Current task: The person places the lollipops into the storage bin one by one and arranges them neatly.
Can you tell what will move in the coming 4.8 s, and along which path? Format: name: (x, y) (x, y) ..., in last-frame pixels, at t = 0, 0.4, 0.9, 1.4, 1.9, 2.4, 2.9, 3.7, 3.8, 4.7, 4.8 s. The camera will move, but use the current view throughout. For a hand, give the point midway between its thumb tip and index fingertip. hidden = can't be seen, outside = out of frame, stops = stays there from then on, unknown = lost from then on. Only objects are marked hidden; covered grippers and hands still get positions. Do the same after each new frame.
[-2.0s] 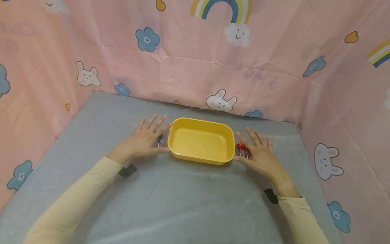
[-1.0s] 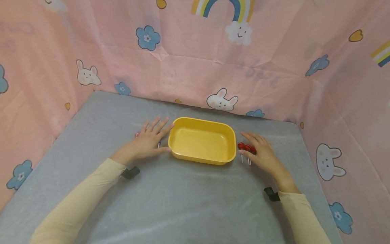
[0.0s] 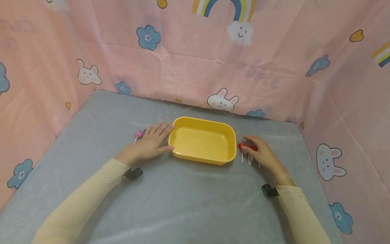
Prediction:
red lollipop: (241, 148) (241, 148) (241, 148) (241, 148) (241, 148) (241, 148) (241, 148) (241, 147) (242, 146) (242, 140) (241, 140)

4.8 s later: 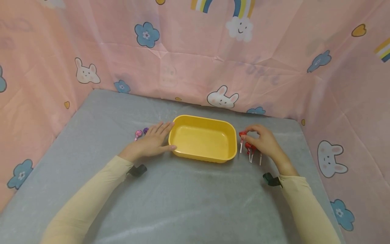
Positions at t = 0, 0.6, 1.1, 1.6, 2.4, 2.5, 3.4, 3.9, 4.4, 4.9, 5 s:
red lollipop: (242, 138) (238, 135) (233, 134) (226, 133) (217, 132) (215, 132) (205, 131) (199, 130) (193, 130) (186, 132) (185, 132)
right hand: (247, 134) (244, 132) (238, 131) (231, 131) (223, 129) (221, 128) (211, 127) (205, 128) (199, 128) (193, 128) (191, 129)

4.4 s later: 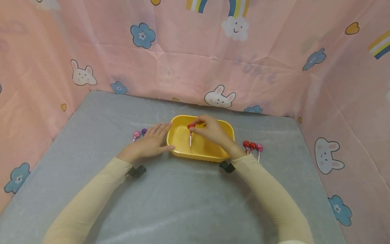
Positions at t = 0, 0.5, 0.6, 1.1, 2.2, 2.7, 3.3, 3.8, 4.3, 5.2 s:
red lollipop: (191, 130) (184, 132) (183, 132) (178, 134) (176, 137) stops
right hand: (197, 127) (190, 128) (189, 129) (185, 131) (182, 134) (182, 134) (181, 135) (181, 135) (182, 135) (192, 129)

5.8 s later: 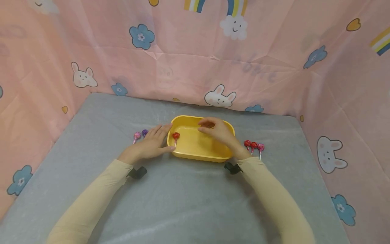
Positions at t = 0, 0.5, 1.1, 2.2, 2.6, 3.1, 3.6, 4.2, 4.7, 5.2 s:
right hand: (204, 126) (218, 123) (232, 122) (250, 128) (253, 131) (254, 135) (254, 137) (252, 140) stops

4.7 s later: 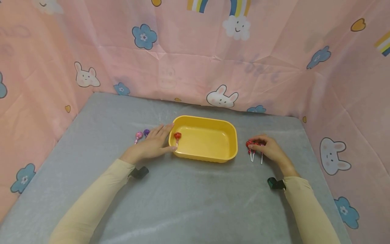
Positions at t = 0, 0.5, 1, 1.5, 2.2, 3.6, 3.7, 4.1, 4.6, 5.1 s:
red lollipop with flared wrapper: (250, 147) (250, 147) (249, 146) (249, 145) (246, 140) (230, 131) (228, 131) (221, 130) (212, 130) (206, 129)
right hand: (254, 143) (253, 143) (253, 143) (253, 141) (250, 135) (234, 127) (232, 127) (225, 126) (217, 126) (210, 126)

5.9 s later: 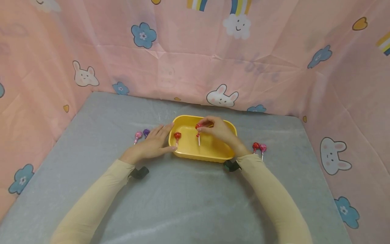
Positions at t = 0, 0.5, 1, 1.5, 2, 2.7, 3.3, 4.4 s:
red lollipop with flared wrapper: (199, 131) (195, 131) (191, 133) (188, 135) (187, 136) (186, 137) stops
right hand: (203, 127) (200, 128) (195, 129) (193, 131) (192, 132) (191, 134) stops

